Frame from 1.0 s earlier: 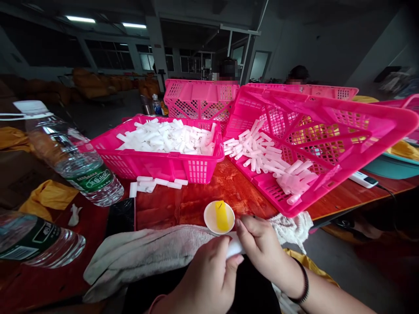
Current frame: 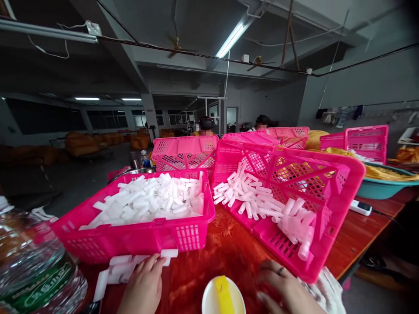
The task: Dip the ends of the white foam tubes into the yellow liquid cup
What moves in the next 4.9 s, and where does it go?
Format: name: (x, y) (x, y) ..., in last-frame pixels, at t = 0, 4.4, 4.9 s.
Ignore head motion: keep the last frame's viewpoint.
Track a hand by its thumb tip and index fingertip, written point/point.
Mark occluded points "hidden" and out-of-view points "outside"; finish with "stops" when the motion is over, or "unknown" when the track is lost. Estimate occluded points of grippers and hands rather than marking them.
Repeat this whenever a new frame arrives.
wide white tube: (164, 261) outside outside
left hand: (153, 271)/(164, 259) outside/(169, 302) unknown
right hand: (259, 289)/(252, 289) (270, 261)/(271, 265) unknown

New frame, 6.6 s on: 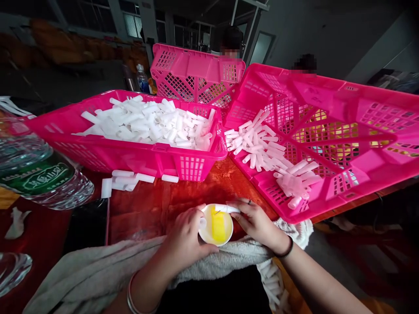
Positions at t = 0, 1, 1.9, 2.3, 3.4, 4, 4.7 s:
white paper cup with yellow sponge: (216, 225) (216, 225) (216, 225) (216, 226) (215, 226) (215, 226) (212, 235)
narrow white tube: (227, 208) (224, 213) (223, 214) (223, 214) (224, 215) (226, 212) (240, 222)
left hand: (214, 251)/(207, 210) (215, 251)/(208, 214) (216, 249)/(209, 214) (216, 248)/(209, 214) (214, 250)/(208, 216) (212, 249)/(206, 212) (208, 233)/(211, 215)
right hand: (233, 212)/(224, 204) (231, 217)/(225, 214) (230, 216)/(226, 211) (230, 218)/(225, 214) (230, 218)/(225, 215) (234, 215)/(227, 206) (261, 217)/(250, 220)

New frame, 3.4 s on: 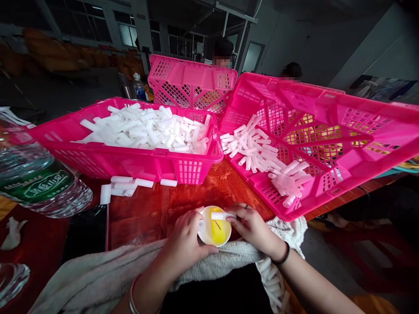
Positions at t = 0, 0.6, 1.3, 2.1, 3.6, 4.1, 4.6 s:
wide white tube: (201, 225) (199, 224) (205, 223) outside hidden hidden (151, 273)
narrow white tube: (223, 215) (225, 213) (238, 218) outside hidden hidden hidden
left hand: (214, 251)/(207, 217) (213, 250)/(205, 213) (208, 231)/(210, 214) outside unknown
right hand: (229, 218)/(223, 216) (232, 216)/(226, 207) (256, 212)/(247, 217) unknown

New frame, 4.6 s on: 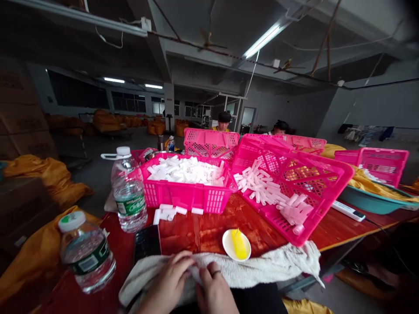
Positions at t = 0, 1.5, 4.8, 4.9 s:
wide white tube: (196, 273) hidden (231, 272) (240, 306)

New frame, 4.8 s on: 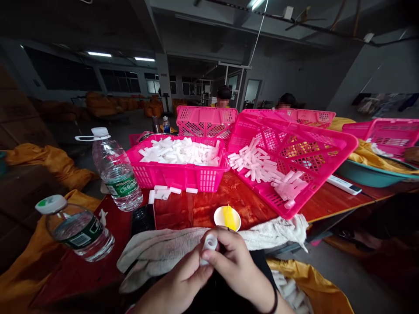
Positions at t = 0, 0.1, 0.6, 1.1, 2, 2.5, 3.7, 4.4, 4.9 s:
wide white tube: (208, 249) (212, 279) (243, 285) hidden hidden hidden hidden hidden hidden
wide white tube: (192, 190) (192, 190) (192, 190) (194, 190) (211, 212) (217, 214) stops
narrow white tube: hidden hidden hidden hidden (262, 207) (234, 200) (233, 208) stops
right hand: (201, 252)/(206, 256) (216, 274)/(207, 269) (256, 292)/(235, 288) unknown

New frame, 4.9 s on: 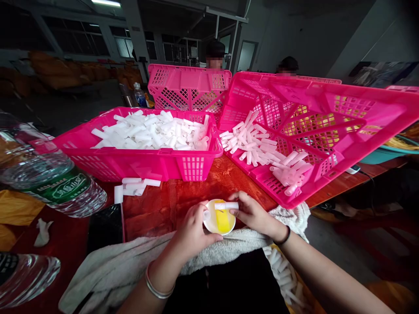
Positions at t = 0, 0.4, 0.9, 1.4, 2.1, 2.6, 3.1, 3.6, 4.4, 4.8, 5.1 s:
wide white tube: (207, 215) (206, 215) (206, 214) (206, 214) (211, 210) (198, 212) (207, 215) stops
narrow white tube: (227, 206) (227, 206) (227, 206) (226, 207) (239, 206) (250, 197) (225, 200) (226, 203) stops
left hand: (218, 238)/(210, 206) (218, 238)/(211, 207) (219, 238)/(211, 207) (219, 238)/(211, 206) (212, 214)/(214, 206) (204, 216)/(202, 209) (218, 238)/(210, 205) stops
right hand: (231, 208)/(228, 205) (231, 206)/(228, 205) (231, 207)/(228, 208) (232, 210)/(227, 208) (247, 211)/(244, 202) (256, 202)/(249, 197) (231, 201)/(223, 195) (232, 203)/(225, 195) (231, 207)/(227, 202) stops

